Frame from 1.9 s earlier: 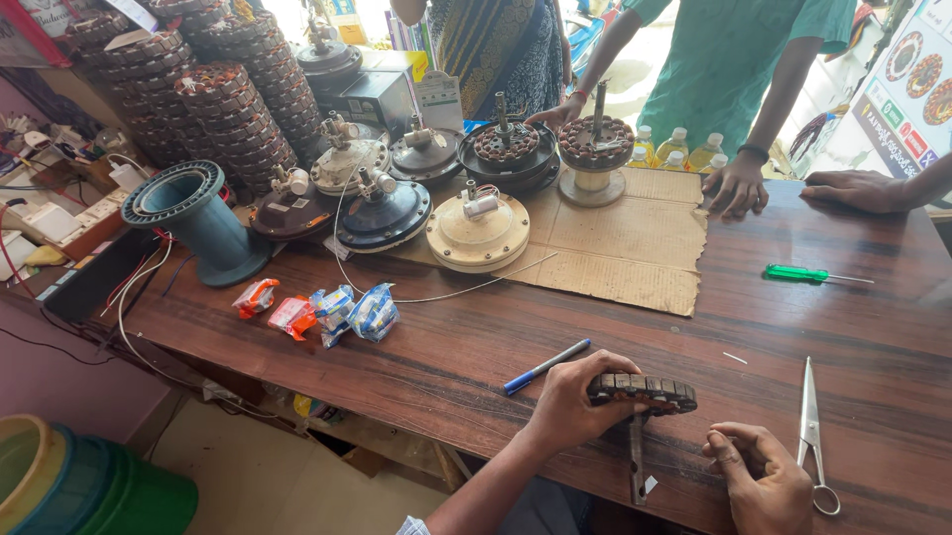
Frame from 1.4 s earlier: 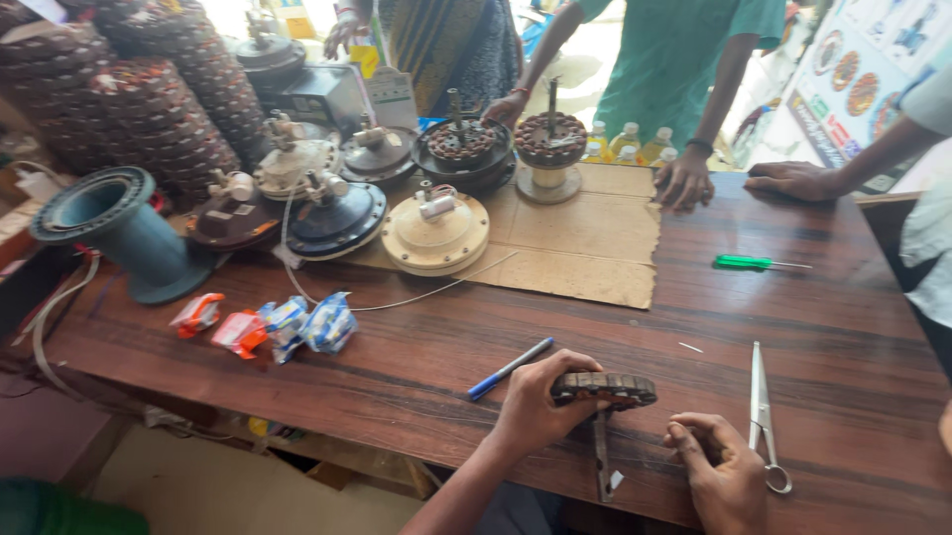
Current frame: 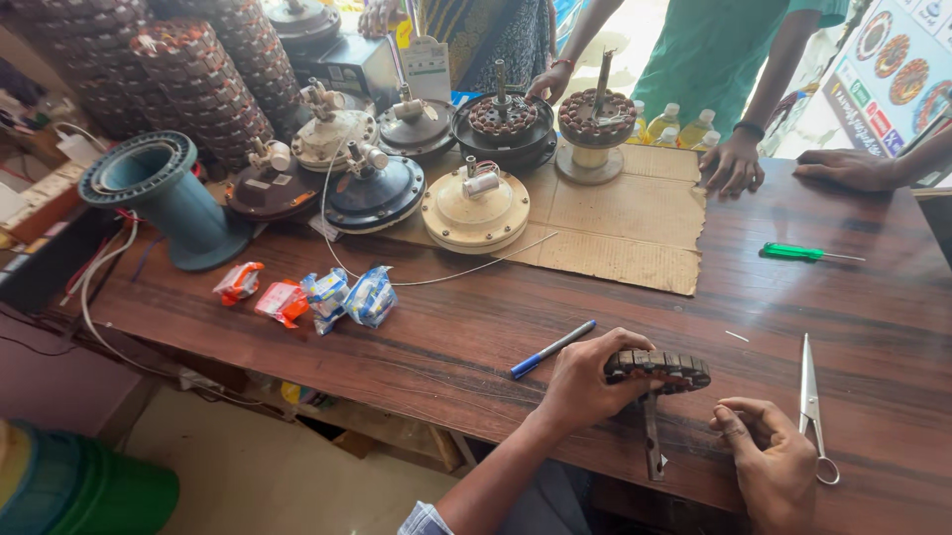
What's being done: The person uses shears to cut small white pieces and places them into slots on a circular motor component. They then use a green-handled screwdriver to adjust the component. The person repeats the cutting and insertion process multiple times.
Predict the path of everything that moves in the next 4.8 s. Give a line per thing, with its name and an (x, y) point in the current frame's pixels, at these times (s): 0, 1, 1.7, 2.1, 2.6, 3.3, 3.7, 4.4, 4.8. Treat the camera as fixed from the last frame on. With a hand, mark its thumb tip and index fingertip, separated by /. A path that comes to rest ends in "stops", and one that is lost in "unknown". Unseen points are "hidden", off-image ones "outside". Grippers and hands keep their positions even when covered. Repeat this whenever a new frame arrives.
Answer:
small white insulation piece: hidden hidden hidden hidden hidden (723, 401) (719, 408) (710, 423) (693, 383)
left hand: (657, 383)/(646, 348) (638, 381)/(630, 347) (649, 380)/(639, 346) (642, 383)/(633, 348) (640, 383)/(630, 350) (655, 384)/(645, 347) (649, 378)/(641, 343) (659, 393)/(648, 354) (663, 390)/(654, 351)
right hand: (721, 411)/(723, 403) (700, 409)/(700, 402) (717, 404)/(717, 396) (717, 404)/(717, 396) (712, 408)/(714, 400) (727, 406)/(730, 399) (715, 401)/(718, 393) (716, 414)/(729, 415) (697, 387)/(712, 383)

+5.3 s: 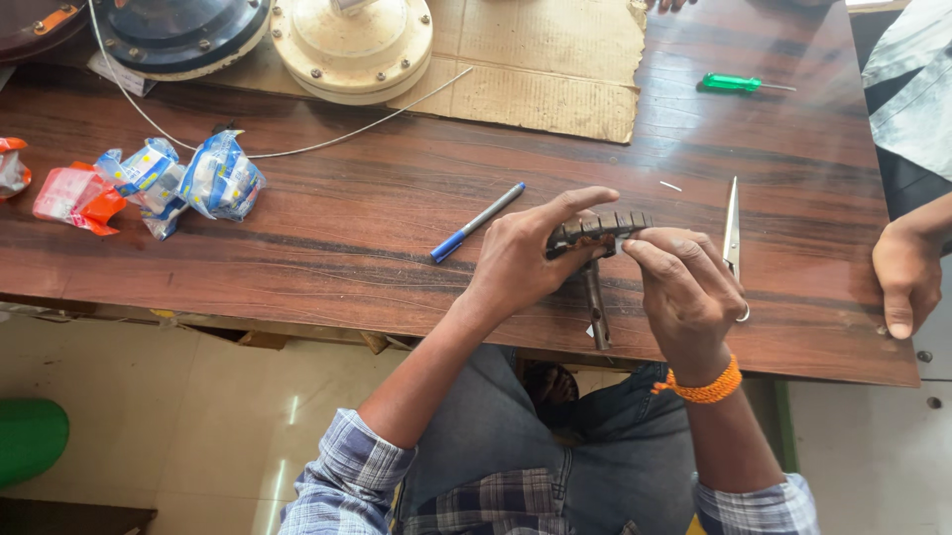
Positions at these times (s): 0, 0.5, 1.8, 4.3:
circular motor stator with shaft: (595, 232) (606, 241) (625, 239) (567, 246)
left hand: (600, 249)/(603, 197) (600, 259)/(614, 218) (615, 257)/(629, 215) (553, 261)/(577, 221)
right hand: (634, 242)/(631, 238) (638, 247)/(645, 241) (649, 261)/(643, 248) unknown

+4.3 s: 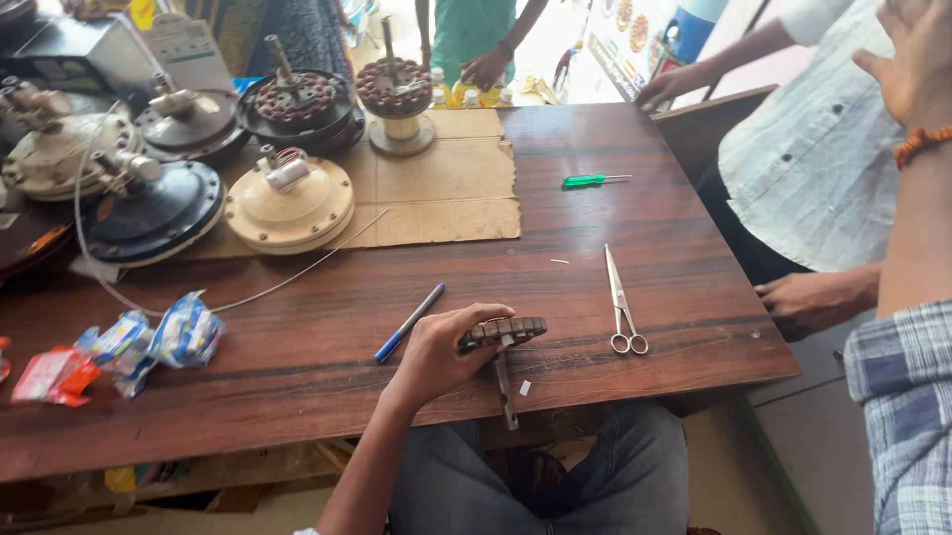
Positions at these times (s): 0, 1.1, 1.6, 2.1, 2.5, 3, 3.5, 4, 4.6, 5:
circular motor stator with shaft: (503, 333) (489, 327) (496, 351) (498, 364) (502, 378) (504, 397) (501, 385) (486, 338) (449, 311) (454, 311)
small white insulation piece: hidden (498, 332) (502, 366) hidden hidden hidden hidden hidden hidden hidden
left hand: (496, 348)/(505, 310) (504, 353)/(476, 275) (502, 376)/(486, 332) (506, 378)/(489, 348) (508, 398)/(494, 348) (510, 438)/(507, 392) (511, 407)/(498, 369) (491, 347)/(485, 322) (459, 319)/(448, 290) (460, 321)/(451, 291)

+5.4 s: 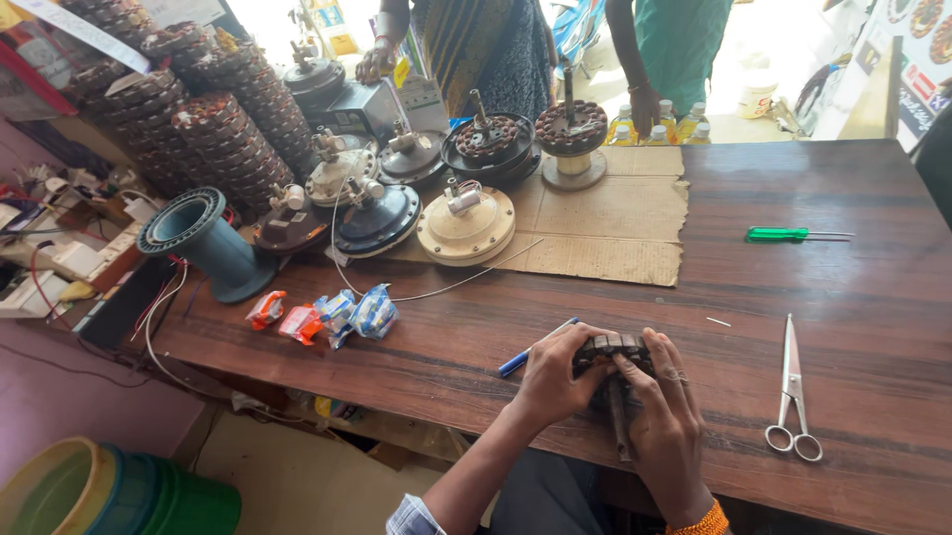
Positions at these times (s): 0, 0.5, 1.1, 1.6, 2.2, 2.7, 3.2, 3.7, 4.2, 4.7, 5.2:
circular motor stator with shaft: (611, 351) (620, 374) (613, 377) (611, 383) (608, 382) (611, 393) (606, 363) (615, 360) (622, 355) (619, 364) (615, 385)
steel shears: (791, 385) (791, 385) (791, 385) (791, 385) (791, 385) (791, 385) (791, 385) (791, 385) (790, 382) (788, 379) (757, 370)
left hand: (608, 366)/(606, 337) (631, 387)/(627, 357) (617, 388)/(610, 358) (611, 399)/(609, 364) (617, 400)/(608, 366) (610, 405)/(605, 381) (606, 383)/(604, 328) (597, 371)/(597, 335) (601, 368)/(610, 334) (599, 383)/(609, 349) (578, 396)/(602, 372)
right hand: (648, 391)/(622, 359) (658, 380)/(662, 330) (643, 393)/(644, 339) (621, 397)/(636, 352) (617, 394)/(632, 356) (621, 407)/(635, 366) (624, 369)/(639, 330) (661, 389)/(691, 344) (804, 407)/(798, 397) (797, 390)/(801, 390) (831, 247)/(825, 219)

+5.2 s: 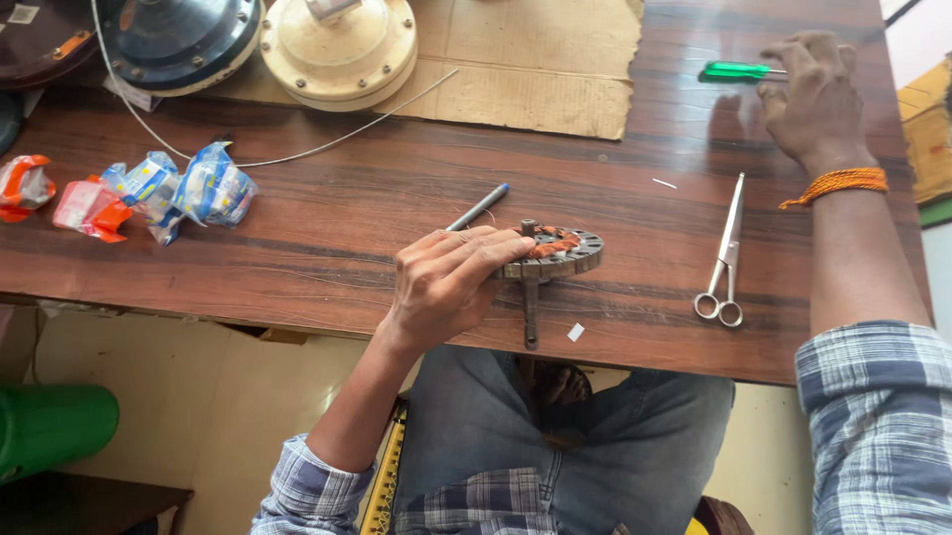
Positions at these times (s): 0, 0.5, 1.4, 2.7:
circular motor stator with shaft: (538, 253) (550, 252) (563, 242) (562, 240)
green-handled screwdriver: (750, 71) (763, 77) (626, 311) (684, 292)
left hand: (496, 266)/(527, 241) (527, 271)/(554, 234) (563, 256)/(573, 212) (563, 253)/(572, 207)
right hand: (756, 85)/(759, 51) (771, 73)/(768, 55) (617, 278)/(629, 254) (659, 265)/(671, 250)

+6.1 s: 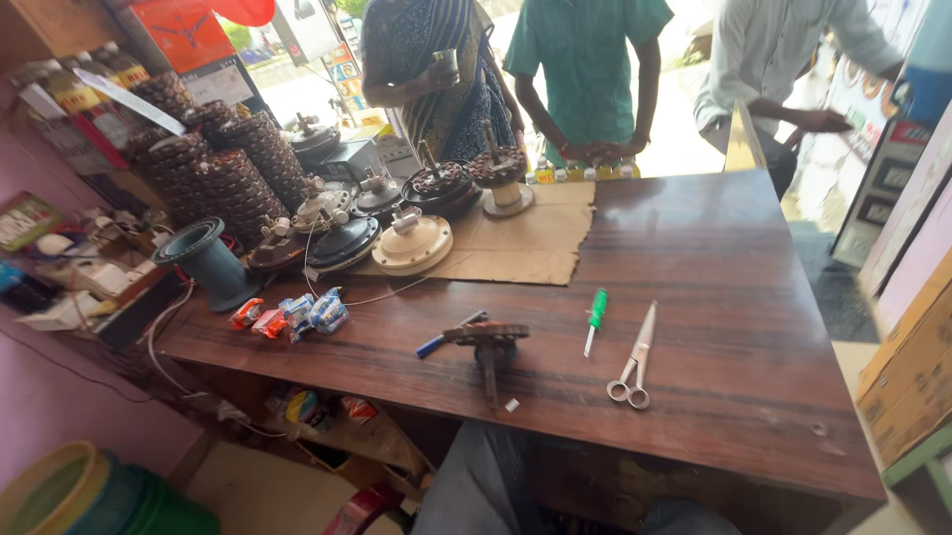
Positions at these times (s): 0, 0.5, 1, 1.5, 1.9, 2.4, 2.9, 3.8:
steel shears: (640, 354) (640, 354) (640, 354) (640, 354) (640, 354) (701, 442) (744, 506) (587, 509)
white insulation paper strip: hidden hidden hidden hidden outside outside outside (585, 460)

